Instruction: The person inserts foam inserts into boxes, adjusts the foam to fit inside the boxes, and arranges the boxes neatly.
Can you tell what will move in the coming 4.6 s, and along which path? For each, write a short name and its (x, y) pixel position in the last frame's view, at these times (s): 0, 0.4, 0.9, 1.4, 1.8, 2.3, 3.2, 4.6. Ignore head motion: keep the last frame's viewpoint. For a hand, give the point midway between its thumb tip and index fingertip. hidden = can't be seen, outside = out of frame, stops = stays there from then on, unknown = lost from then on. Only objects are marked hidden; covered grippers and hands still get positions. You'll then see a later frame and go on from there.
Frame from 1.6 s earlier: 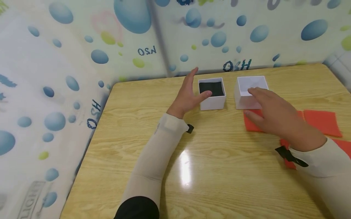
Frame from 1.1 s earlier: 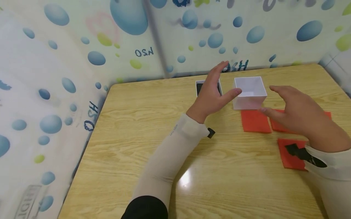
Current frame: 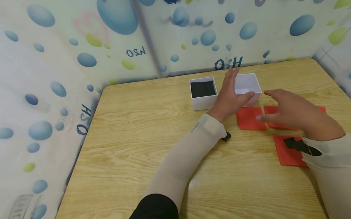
white open box, initially empty: (246, 89) (246, 89) (245, 90) (246, 90) (245, 91) (247, 91) (248, 92) (250, 99)
red foam sheet: (251, 119) (251, 119) (251, 119) (251, 119) (250, 119) (251, 116) (265, 107) (252, 90)
left hand: (244, 80) (240, 80) (237, 82) (236, 82) (236, 82) (237, 83) (239, 87) (243, 90)
right hand: (259, 107) (254, 116) (255, 120) (254, 121) (255, 121) (257, 117) (270, 104) (258, 86)

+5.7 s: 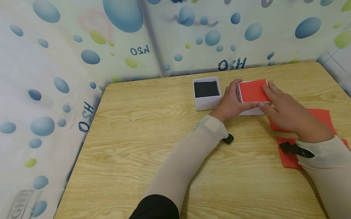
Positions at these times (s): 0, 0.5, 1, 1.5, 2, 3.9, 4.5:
red foam sheet: (276, 125) (276, 125) (276, 125) (276, 125) (276, 125) (283, 116) (282, 112)
right hand: (258, 94) (258, 102) (256, 105) (254, 105) (260, 102) (287, 118) (287, 111)

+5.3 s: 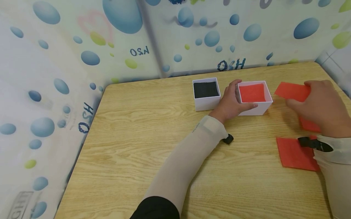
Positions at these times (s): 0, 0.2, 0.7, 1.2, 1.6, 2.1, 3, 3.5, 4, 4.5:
red foam sheet: (293, 92) (294, 86) (269, 89) (258, 93) (256, 92) (256, 92) (255, 92) stops
right hand: (298, 92) (298, 86) (272, 87) (262, 91) (261, 91) (261, 91) (262, 96) (259, 100) (254, 106) (250, 106)

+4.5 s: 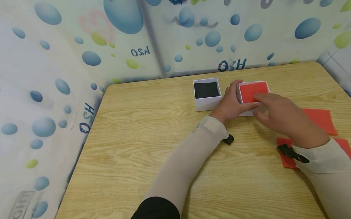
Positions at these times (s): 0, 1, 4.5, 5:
red foam sheet: (320, 120) (320, 120) hidden (299, 91)

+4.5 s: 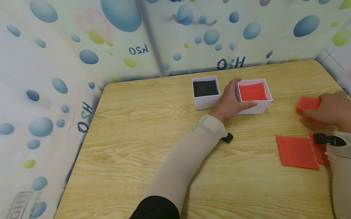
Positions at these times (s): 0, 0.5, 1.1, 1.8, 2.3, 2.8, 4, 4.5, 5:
red foam sheet: hidden (299, 89) (269, 92) (261, 92) (258, 91) (255, 91) (252, 91) stops

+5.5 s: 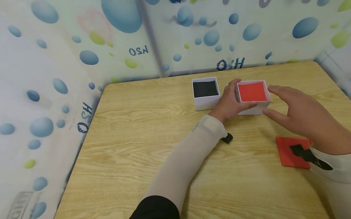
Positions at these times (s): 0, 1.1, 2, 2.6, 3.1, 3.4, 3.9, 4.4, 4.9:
red foam sheet: (292, 153) (292, 153) (296, 151) (287, 137) (283, 113) (274, 101) (265, 90) (259, 89) (257, 91)
right hand: (264, 101) (299, 147) (301, 153) (291, 137) (288, 112) (279, 102) (270, 91) (263, 89) (261, 88)

